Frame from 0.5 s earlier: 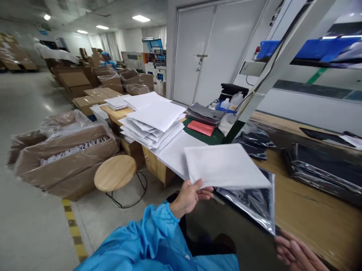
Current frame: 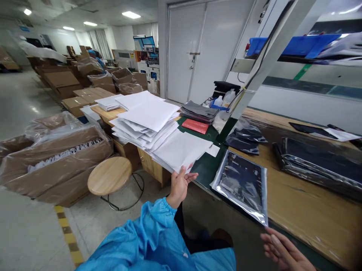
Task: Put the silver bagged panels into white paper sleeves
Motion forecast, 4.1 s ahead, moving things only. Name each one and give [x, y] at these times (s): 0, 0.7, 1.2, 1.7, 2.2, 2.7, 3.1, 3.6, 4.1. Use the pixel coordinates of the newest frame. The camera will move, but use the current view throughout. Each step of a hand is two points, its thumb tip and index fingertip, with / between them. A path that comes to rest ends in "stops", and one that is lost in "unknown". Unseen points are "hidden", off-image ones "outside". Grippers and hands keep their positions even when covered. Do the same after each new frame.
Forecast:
filled white paper sleeve: [182, 149] [178, 150] [173, 149] stops
silver bagged panel: [242, 183] [242, 183] [242, 183] [247, 183] [244, 182] [267, 176] [357, 249] [302, 265] outside
white paper sleeve: hidden hidden hidden hidden hidden [237, 183] [239, 175] [232, 168] [244, 174]
left hand: [186, 164]/[188, 164] [183, 164]/[186, 167] [181, 168]/[189, 174] [217, 185]/[220, 181] [215, 180]/[219, 179] [219, 185]/[218, 179] [215, 167]/[220, 169] [237, 192]/[233, 187] [236, 183]/[237, 180]

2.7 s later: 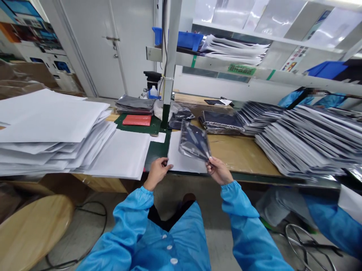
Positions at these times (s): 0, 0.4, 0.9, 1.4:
silver bagged panel: [195, 142] [233, 160] [219, 184] [224, 184]
white paper sleeve: [182, 156] [182, 149] [176, 147] [184, 147]
left hand: [171, 164]/[170, 160] [163, 152]/[168, 151] [184, 163]/[182, 160] [181, 157]/[181, 154]
right hand: [207, 158]/[209, 161] [240, 189]/[238, 189] [228, 215]/[219, 208] [229, 213]/[219, 207]

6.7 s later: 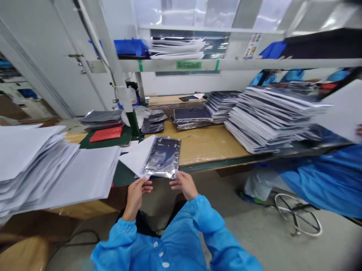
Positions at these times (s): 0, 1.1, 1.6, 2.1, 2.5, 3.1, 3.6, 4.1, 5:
silver bagged panel: [163, 157] [194, 159] [193, 168] [192, 189] [178, 208] [176, 196] [177, 179] [180, 174] [160, 162]
white paper sleeve: [137, 157] [137, 157] [147, 153] [149, 154] [150, 151] [158, 156] [155, 159] [157, 154] [154, 143]
left hand: [147, 176]/[148, 180] [148, 175]/[137, 166] [142, 168]/[143, 168] [143, 167]/[143, 170] [147, 163]/[151, 161] [149, 176]/[156, 173] [146, 187]/[148, 187] [152, 188]/[141, 180] [135, 155]/[136, 153]
right hand: [174, 169]/[174, 175] [198, 179]/[195, 181] [198, 185]/[196, 186] [206, 217]/[201, 216] [198, 233]/[190, 227] [189, 217]/[184, 216] [179, 197]/[178, 197] [168, 192]/[169, 189] [179, 150]/[181, 149]

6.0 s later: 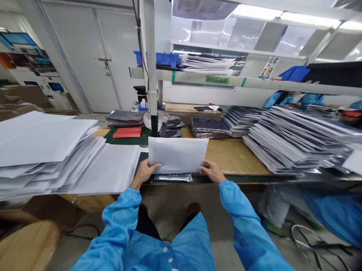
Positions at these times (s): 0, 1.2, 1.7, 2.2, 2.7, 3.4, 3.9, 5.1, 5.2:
white paper sleeve: [178, 155] [179, 173] [114, 163] [125, 163] stops
silver bagged panel: [173, 178] [173, 178] [173, 178] [173, 178] [175, 161] [175, 161] [178, 161] [178, 167] [177, 167]
white paper sleeve: hidden hidden hidden [187, 158] [189, 154] [193, 156] [197, 156] [198, 163] [197, 163]
left hand: [162, 166]/[159, 161] [169, 190]/[170, 196] [126, 175]/[131, 176] [149, 178]/[153, 179] [160, 171]/[159, 168] [160, 169]/[159, 166] unknown
right hand: [198, 168]/[198, 167] [183, 187]/[183, 193] [188, 192]/[188, 199] [193, 179]/[194, 182] [188, 172]/[190, 178] [191, 169]/[190, 172] [188, 170]/[192, 172] [191, 178]/[196, 183] [189, 178]/[193, 182]

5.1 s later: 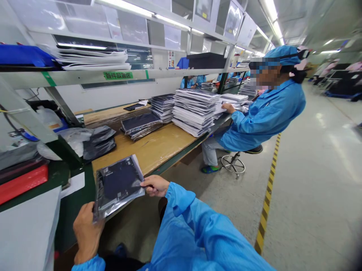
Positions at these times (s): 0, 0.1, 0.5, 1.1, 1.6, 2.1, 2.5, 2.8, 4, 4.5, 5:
silver bagged panel: [118, 185] [117, 186] [119, 185] [121, 189] [159, 168] [159, 170] [157, 197] [147, 201] [143, 178] [120, 170] [121, 174]
white paper sleeve: [137, 167] [137, 167] [137, 166] [96, 197] [110, 178] [106, 179] [105, 179] [109, 181] [97, 170] [81, 156] [112, 155]
left hand: [103, 210]/[99, 209] [101, 209]/[99, 209] [99, 207]/[99, 207] [87, 209]/[91, 207] [84, 205]/[84, 199] [120, 192]/[114, 184] [103, 194]/[107, 187] [106, 203]/[113, 190] [108, 199]/[106, 197] [86, 179]/[83, 183] [99, 179]/[99, 178]
right hand: [137, 185]/[144, 186] [136, 186]/[141, 187] [135, 186]/[140, 181] [138, 189]/[140, 189] [169, 182]/[172, 177] [170, 185]/[171, 185] [177, 208]/[175, 209] [167, 212]/[166, 214] [145, 204]/[142, 197] [143, 156]/[150, 144] [145, 150]/[147, 148]

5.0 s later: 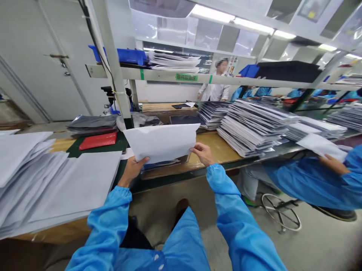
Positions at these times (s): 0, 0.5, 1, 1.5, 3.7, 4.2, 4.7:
white paper sleeve: [162, 142] [166, 147] [166, 152] [166, 156] hidden hidden hidden
left hand: [149, 158]/[147, 157] [148, 158]/[147, 159] [148, 161]/[146, 157] [150, 166]/[148, 160] unknown
right hand: [189, 149]/[190, 148] [188, 154]/[188, 153] [187, 156]/[187, 155] [185, 161]/[185, 158] [181, 222]/[181, 220] unknown

